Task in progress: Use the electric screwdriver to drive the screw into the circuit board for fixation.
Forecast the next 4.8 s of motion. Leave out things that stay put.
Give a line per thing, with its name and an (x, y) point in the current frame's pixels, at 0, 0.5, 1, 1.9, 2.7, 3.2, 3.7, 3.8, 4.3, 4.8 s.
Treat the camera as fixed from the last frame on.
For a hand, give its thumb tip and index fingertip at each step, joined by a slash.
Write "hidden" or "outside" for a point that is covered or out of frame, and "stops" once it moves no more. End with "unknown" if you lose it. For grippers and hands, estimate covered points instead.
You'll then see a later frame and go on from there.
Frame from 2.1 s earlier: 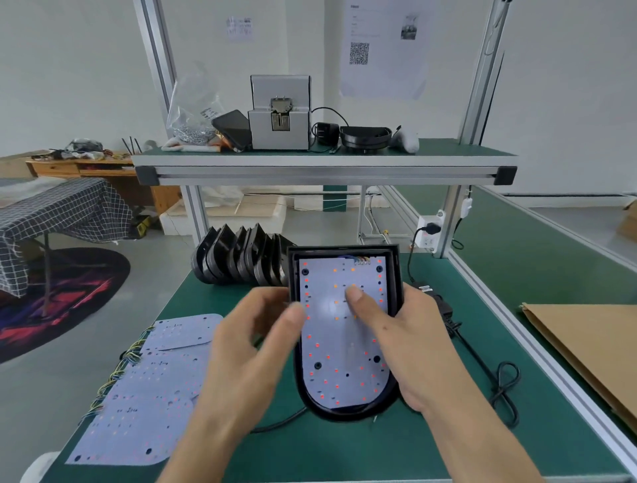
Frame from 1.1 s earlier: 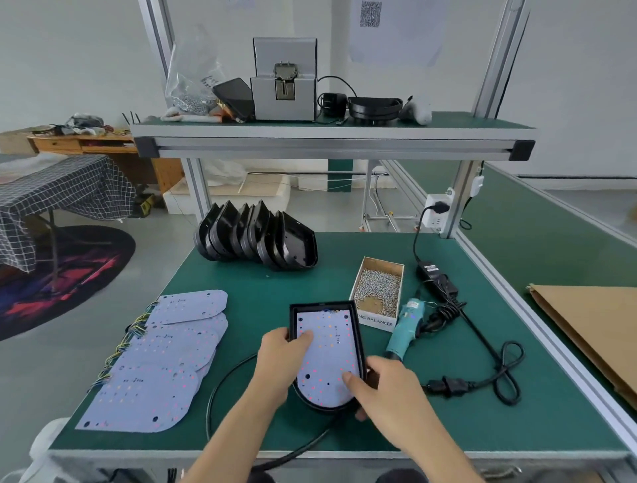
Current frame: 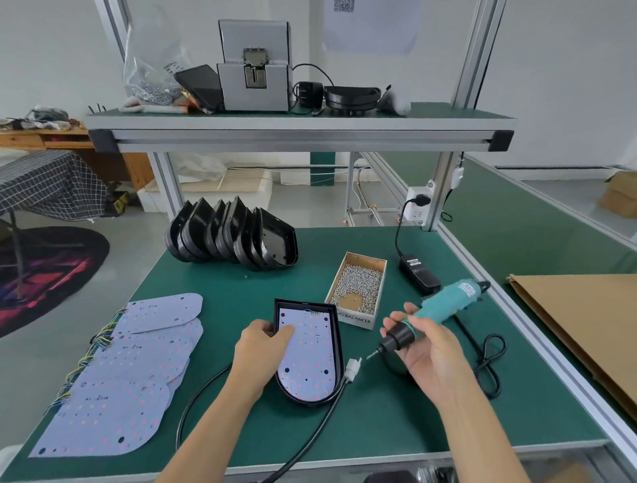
teal electric screwdriver: (434, 312) (414, 320) (413, 319) (418, 311) (433, 311) (433, 314) (437, 313) (436, 311) (420, 304) (415, 313)
small silver screw: hidden hidden hidden hidden (329, 349) (331, 350) (330, 354) (332, 354) (317, 350) (314, 350)
left hand: (289, 326)/(281, 333) (345, 292)/(346, 294) (348, 295)/(353, 288) (332, 340)/(332, 338) (321, 357)/(324, 358) (322, 356)/(324, 357) (323, 355)/(330, 364) (326, 357)/(331, 368) (308, 349)/(313, 360) (257, 342)/(265, 347)
right hand: (406, 317)/(402, 307) (407, 307)/(396, 296) (398, 311)/(389, 302) (414, 295)/(400, 290) (437, 278)/(421, 281) (434, 282)/(417, 285) (433, 283)/(412, 288) (432, 282)/(412, 287) (408, 276)/(390, 266) (405, 283)/(395, 295)

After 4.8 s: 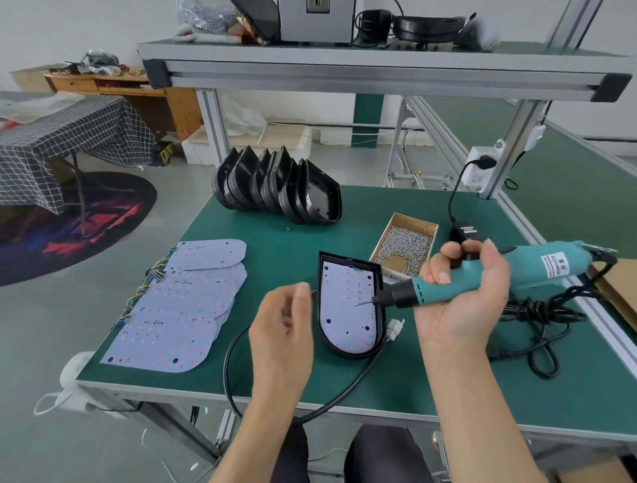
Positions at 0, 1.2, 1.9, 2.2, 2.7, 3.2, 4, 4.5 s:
teal electric screwdriver: (488, 276) (438, 283) (429, 279) (428, 280) (426, 281) (431, 285) (429, 286) (481, 307)
small silver screw: (358, 305) (350, 332) (348, 332) (348, 333) (347, 333) (347, 334) (349, 334) hidden
left hand: (306, 289)/(311, 295) (328, 321)/(315, 332) (328, 320)/(313, 334) (328, 320)/(313, 334) (328, 320)/(313, 334) (329, 319)/(314, 332) (328, 321)/(314, 334) (330, 289)/(313, 299)
right hand: (475, 244)/(463, 255) (405, 264)/(408, 272) (394, 261)/(398, 269) (392, 262)/(396, 269) (389, 266)/(391, 273) (397, 265)/(398, 272) (396, 265)/(399, 273) (477, 275)/(468, 284)

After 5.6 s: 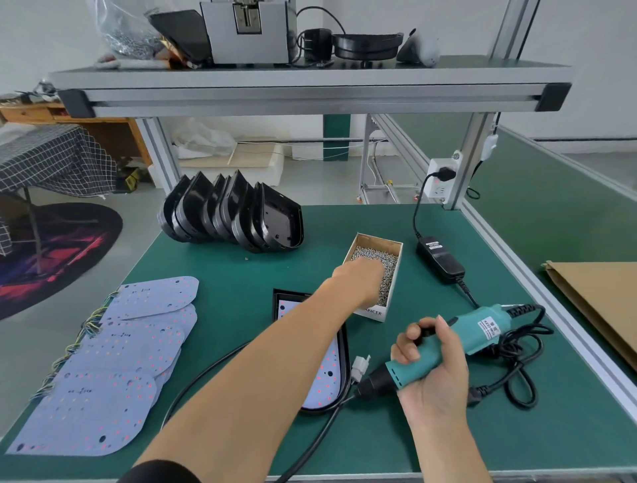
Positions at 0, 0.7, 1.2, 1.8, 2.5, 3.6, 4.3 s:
teal electric screwdriver: (441, 349) (438, 349) (439, 348) (444, 324) (438, 338) (418, 337) (391, 276)
small silver screw: hidden hidden hidden (324, 345) (315, 358) (300, 356) (286, 312)
left hand: (361, 287)/(369, 287) (365, 284)/(376, 286) (369, 274)/(375, 277) (314, 334)/(326, 348) (302, 352)/(321, 357) (288, 354)/(306, 358) (289, 327)/(272, 331)
right hand: (431, 318)/(424, 328) (427, 316)/(420, 328) (431, 315)/(425, 328) (456, 281)/(441, 293) (453, 293)/(435, 306) (428, 292)/(410, 309) (381, 246)/(371, 260)

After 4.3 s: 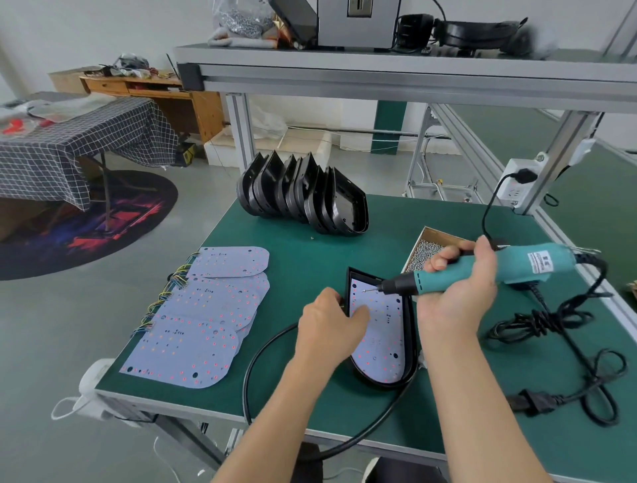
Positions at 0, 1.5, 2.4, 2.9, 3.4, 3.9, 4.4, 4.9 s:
teal electric screwdriver: (481, 270) (464, 250) (457, 249) (453, 249) (525, 298) (540, 330) (542, 336) (541, 328)
left hand: (361, 306)/(342, 307) (357, 303)/(343, 314) (357, 305)/(340, 318) (358, 307)/(342, 319) (355, 267)/(340, 282) (416, 271)/(418, 274) (425, 271)/(425, 272) (441, 268)/(442, 270)
right hand: (473, 239)/(462, 251) (438, 225)/(432, 238) (425, 226)/(428, 236) (422, 226)/(422, 234) (511, 268)/(501, 279) (526, 299)/(519, 308) (523, 304)/(520, 314) (527, 296)/(521, 306)

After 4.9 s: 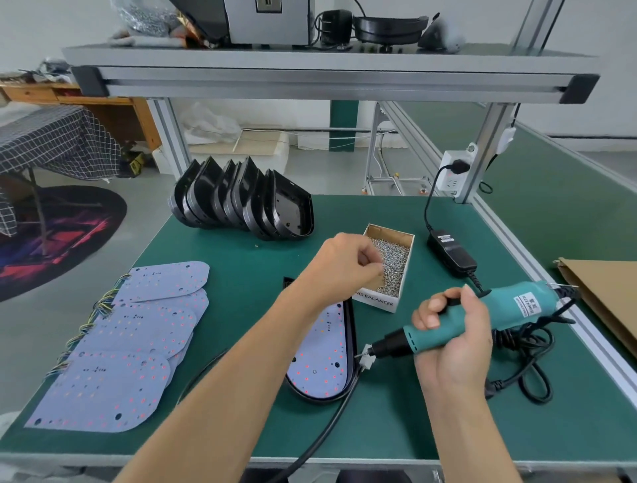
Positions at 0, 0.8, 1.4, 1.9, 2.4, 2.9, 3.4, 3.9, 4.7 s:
teal electric screwdriver: (468, 319) (437, 297) (437, 301) (450, 286) (427, 273) (422, 272) (421, 273) (414, 271) (407, 270)
small silver screw: hidden (314, 323) (313, 332) (340, 311) stops
left hand: (378, 267)/(380, 269) (302, 311)/(309, 341) (303, 318)/(307, 350) (284, 313)/(262, 306) (300, 328)/(281, 328) stops
right hand: (454, 288)/(448, 299) (447, 250)/(433, 265) (439, 255)/(425, 272) (444, 251)/(436, 266) (407, 248)/(411, 260) (404, 247)/(407, 260) (403, 249)/(406, 260) (398, 247)/(400, 259) (391, 247)/(395, 257)

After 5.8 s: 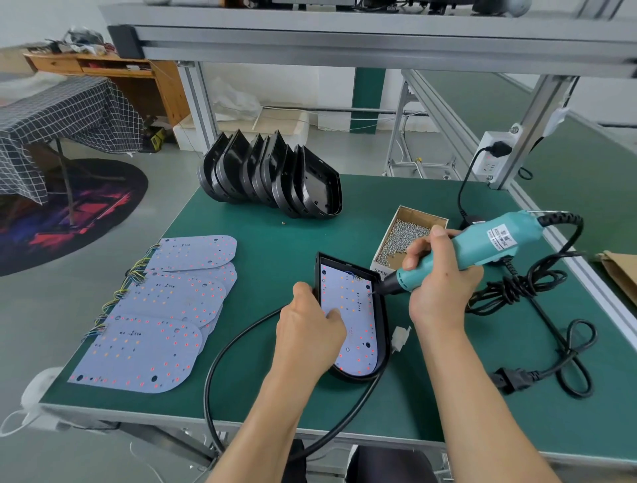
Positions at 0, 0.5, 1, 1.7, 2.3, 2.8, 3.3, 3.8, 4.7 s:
black casing with circuit board and cable: (350, 317) (347, 320) (345, 318) (342, 315) (319, 298) (352, 301) (361, 305) (363, 247) (581, 262)
teal electric screwdriver: (463, 252) (497, 262) (454, 295) (451, 313) stops
left hand: (330, 306)/(313, 305) (329, 307)/(309, 305) (319, 301)/(297, 302) (317, 301)/(292, 309) (295, 278)/(274, 299) (311, 269)/(324, 260) (320, 267)/(339, 263) (325, 239)/(340, 232) (551, 241)/(532, 237)
right hand: (433, 228)/(437, 238) (484, 231)/(481, 245) (440, 284)/(463, 292) (374, 376)/(405, 396) (408, 399)/(399, 387) (406, 278)/(408, 292) (385, 259)/(369, 252) (419, 281)/(441, 238) (589, 288)/(566, 265)

